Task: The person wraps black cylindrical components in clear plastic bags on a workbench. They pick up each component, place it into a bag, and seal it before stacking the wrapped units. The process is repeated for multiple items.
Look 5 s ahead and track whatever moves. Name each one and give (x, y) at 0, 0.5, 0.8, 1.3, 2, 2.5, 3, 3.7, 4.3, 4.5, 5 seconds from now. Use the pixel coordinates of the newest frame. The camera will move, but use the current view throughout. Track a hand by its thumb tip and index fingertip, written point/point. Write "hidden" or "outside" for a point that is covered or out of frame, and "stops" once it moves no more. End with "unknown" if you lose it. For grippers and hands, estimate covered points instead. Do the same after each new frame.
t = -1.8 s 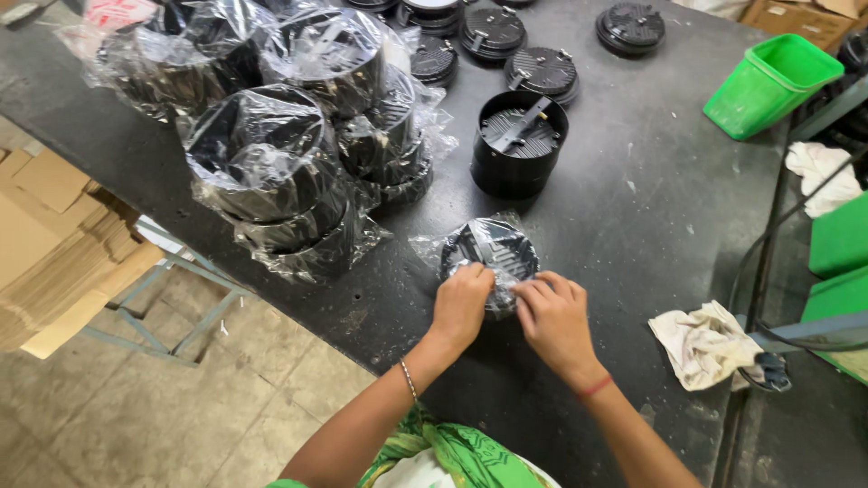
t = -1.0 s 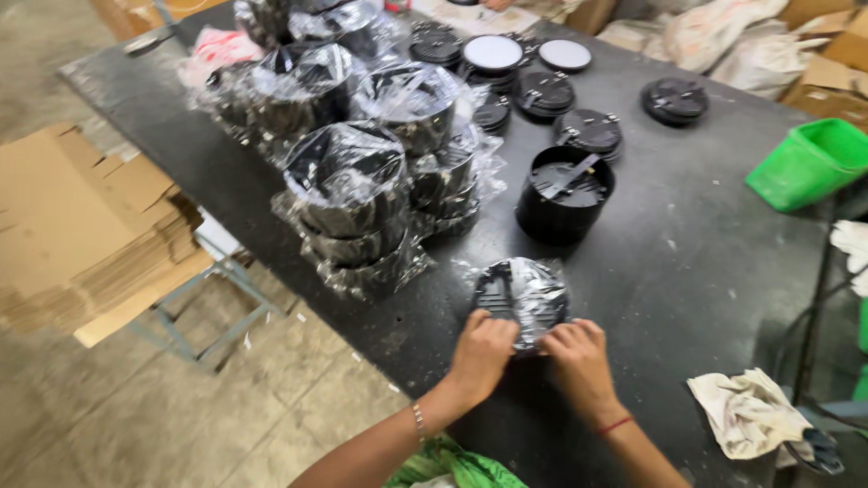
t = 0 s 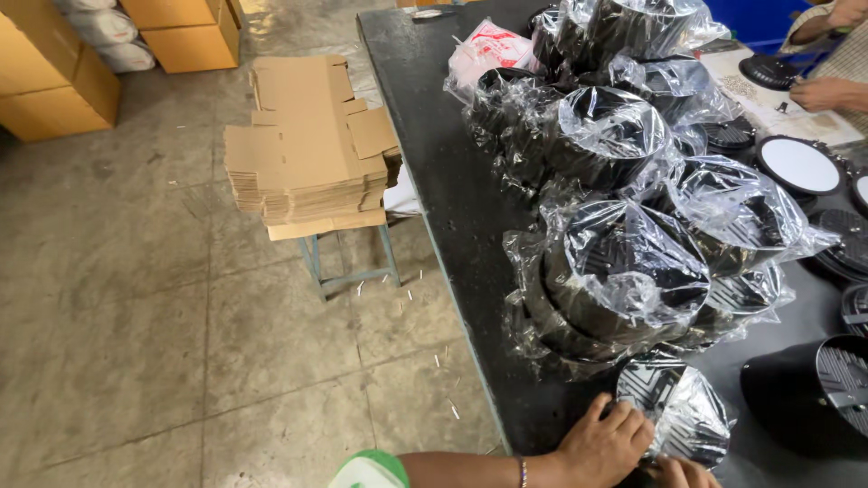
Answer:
black cylindrical component wrapped in plastic: (671, 411) (652, 413) stops
clear plastic bag: hidden hidden hidden hidden hidden hidden (475, 122) (441, 181) (444, 392) (495, 448) outside
clear plastic bag: hidden hidden hidden hidden hidden hidden hidden (423, 102) (401, 464) outside outside
left hand: (637, 448)/(643, 423) outside/(594, 442) (406, 430)/(409, 390) (316, 317)/(318, 296) (368, 241)/(375, 227) (411, 206)/(417, 201) (468, 123)/(474, 113) (426, 165)/(437, 154) (460, 357)/(463, 372) (497, 403)/(499, 409) outside
right hand: (643, 432)/(657, 430) (665, 433)/(689, 420) (497, 407)/(499, 388) (357, 293)/(355, 285) (461, 128)/(460, 123) (485, 110)/(485, 105) (483, 127)/(488, 130) (429, 214)/(434, 219) outside outside outside

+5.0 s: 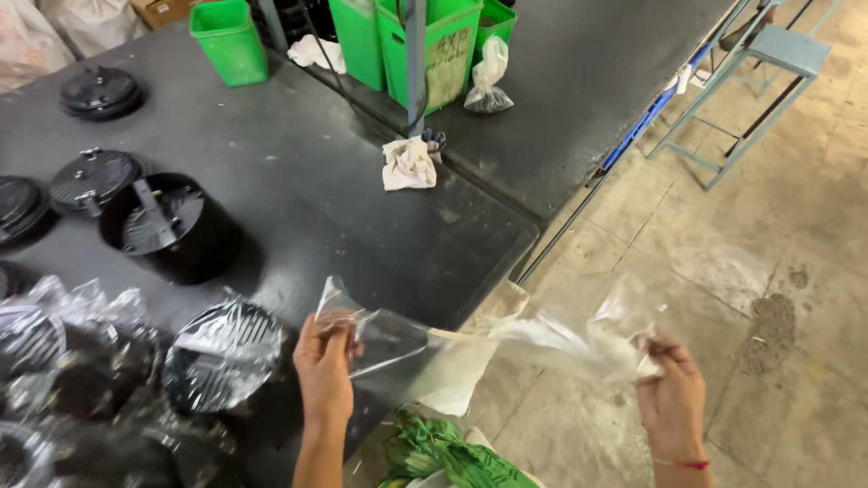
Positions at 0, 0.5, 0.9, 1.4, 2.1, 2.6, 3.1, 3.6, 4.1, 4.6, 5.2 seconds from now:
clear plastic bag: (393, 346) (367, 297) (381, 333) (405, 299) (381, 341) (352, 298) (358, 304) (357, 305) (393, 325) (393, 295) (372, 299)
clear plastic bag: (590, 332) (531, 128) (450, 127) (459, 125) (452, 155) stops
left hand: (345, 321)/(347, 317) (330, 308)/(327, 297) (361, 364)/(354, 358) (355, 327)/(342, 326) (323, 343)/(300, 349) (314, 277)/(273, 296) (432, 259)/(410, 264) (413, 265)/(409, 271) (383, 251)/(354, 244) (358, 229)/(341, 235) (377, 257)/(366, 264)
right hand: (656, 347)/(658, 332) (510, 167)/(510, 163) (398, 171)/(414, 161) (407, 192)/(411, 160) (429, 171)/(432, 189) (439, 193)/(440, 178) (449, 185)/(445, 178) (422, 251)/(417, 254) (409, 259)/(407, 260) (396, 246)/(402, 246) (402, 234)/(402, 243)

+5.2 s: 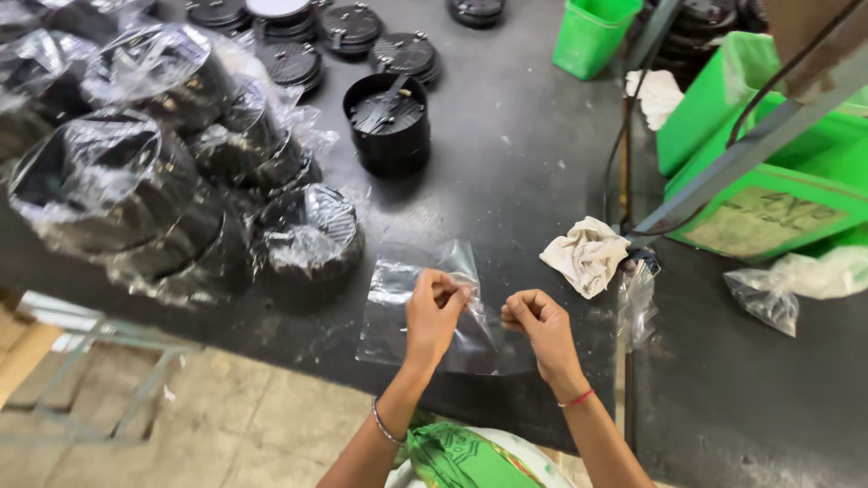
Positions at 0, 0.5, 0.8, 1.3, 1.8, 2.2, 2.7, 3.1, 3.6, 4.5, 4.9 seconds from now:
black cylindrical component with metal bracket: (387, 114) (387, 114) (387, 114) (387, 114) (387, 114) (387, 114) (391, 116) (418, 135) (583, 332) (517, 323) (507, 308)
clear plastic bag: (431, 309) (419, 309) (428, 312) (440, 317) (421, 333) (380, 331) (364, 342) (359, 342) (420, 315) (481, 271) (469, 275)
left hand: (471, 289)/(458, 284) (466, 306)/(465, 304) (445, 298)/(453, 281) (464, 320)/(462, 263) (522, 356)/(524, 305) (442, 339)/(436, 285) (423, 337)/(426, 311) (426, 328)/(437, 291) (462, 291)/(497, 263) (466, 323)/(486, 283) (447, 331)/(442, 307)
right hand: (514, 299)/(507, 304) (491, 312)/(489, 308) (496, 301)/(493, 297) (522, 306)/(527, 297) (453, 343)/(443, 295) (405, 355)/(390, 297) (395, 164)/(399, 149) (451, 172)/(446, 159) (662, 379)/(644, 365) (576, 369)/(545, 357) (570, 341)/(545, 331)

